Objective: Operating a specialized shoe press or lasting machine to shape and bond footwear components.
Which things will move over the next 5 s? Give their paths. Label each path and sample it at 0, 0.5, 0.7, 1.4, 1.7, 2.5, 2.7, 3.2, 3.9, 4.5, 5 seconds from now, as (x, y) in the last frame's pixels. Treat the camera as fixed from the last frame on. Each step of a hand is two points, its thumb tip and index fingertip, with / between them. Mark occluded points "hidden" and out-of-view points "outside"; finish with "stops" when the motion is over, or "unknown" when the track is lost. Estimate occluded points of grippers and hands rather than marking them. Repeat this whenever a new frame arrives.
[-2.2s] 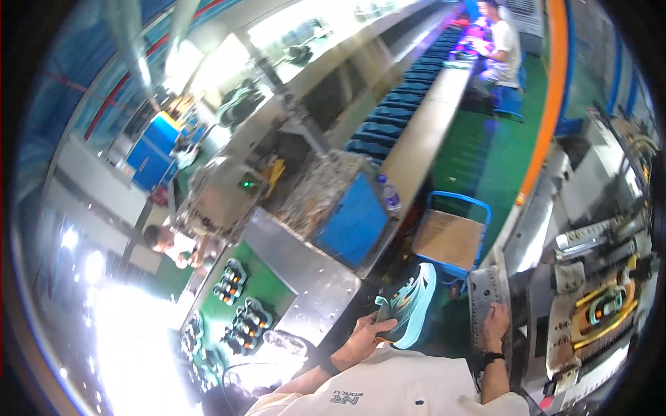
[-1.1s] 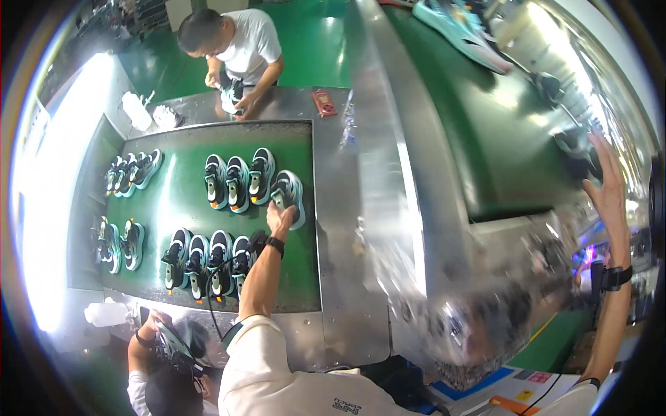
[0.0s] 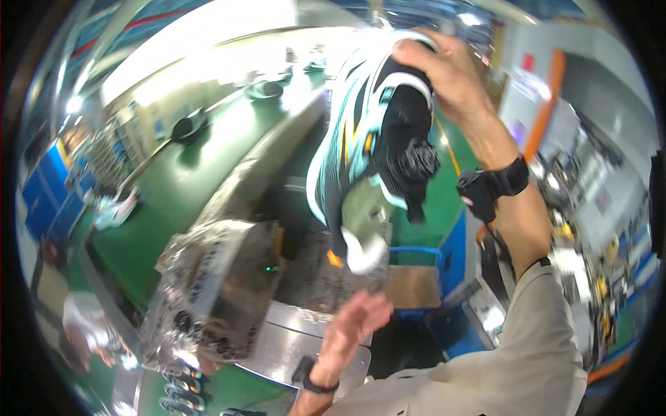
teal and black sneaker: (375, 151) (553, 274) (572, 305) (606, 339) (593, 308) (587, 294) (587, 294) (587, 294) (587, 294) hidden hidden
teal and black sneaker: hidden (605, 304) (605, 304) (579, 291) (593, 297) (564, 305) (568, 312) (565, 314) (528, 359) outside outside
left hand: (337, 332)/(367, 298) (536, 292)/(535, 281) (563, 319)/(555, 301) (568, 304)/(564, 295) (569, 313)/(567, 312) (520, 332)/(511, 328) (524, 338)/(517, 336) (517, 339)/(509, 335) (467, 385)/(465, 384) outside (129, 404)/(117, 393)
right hand: (391, 51)/(382, 49) (568, 288)/(559, 274) (568, 319)/(569, 311) (607, 345)/(610, 344) (598, 307)/(600, 308) (528, 336)/(532, 331) (500, 347)/(502, 342) (627, 255)/(633, 256) (585, 229)/(584, 225) (528, 240)/(526, 233) (416, 259)/(417, 259)

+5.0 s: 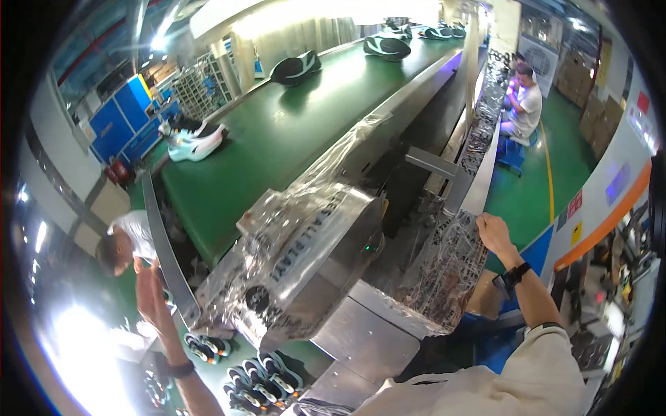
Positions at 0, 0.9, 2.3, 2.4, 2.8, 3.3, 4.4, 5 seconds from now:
teal and black sneaker: (196, 141) (177, 149) (453, 270) (458, 268) (450, 278) (541, 297) hidden (595, 342)
teal and black sneaker: hidden hidden hidden hidden hidden hidden (605, 346) (589, 317)
left hand: (159, 280)/(152, 269) (186, 146)/(155, 151) (435, 308)/(431, 265) (435, 307)/(433, 265) (441, 303)/(438, 264) (529, 324)/(514, 289) (597, 348)/(594, 341) (541, 335)/(539, 326)
right hand: (482, 217)/(483, 220) (474, 224)/(473, 224) (475, 212)/(449, 200) (475, 193)/(447, 183) (466, 292)/(445, 260) (541, 321)/(552, 292) unknown

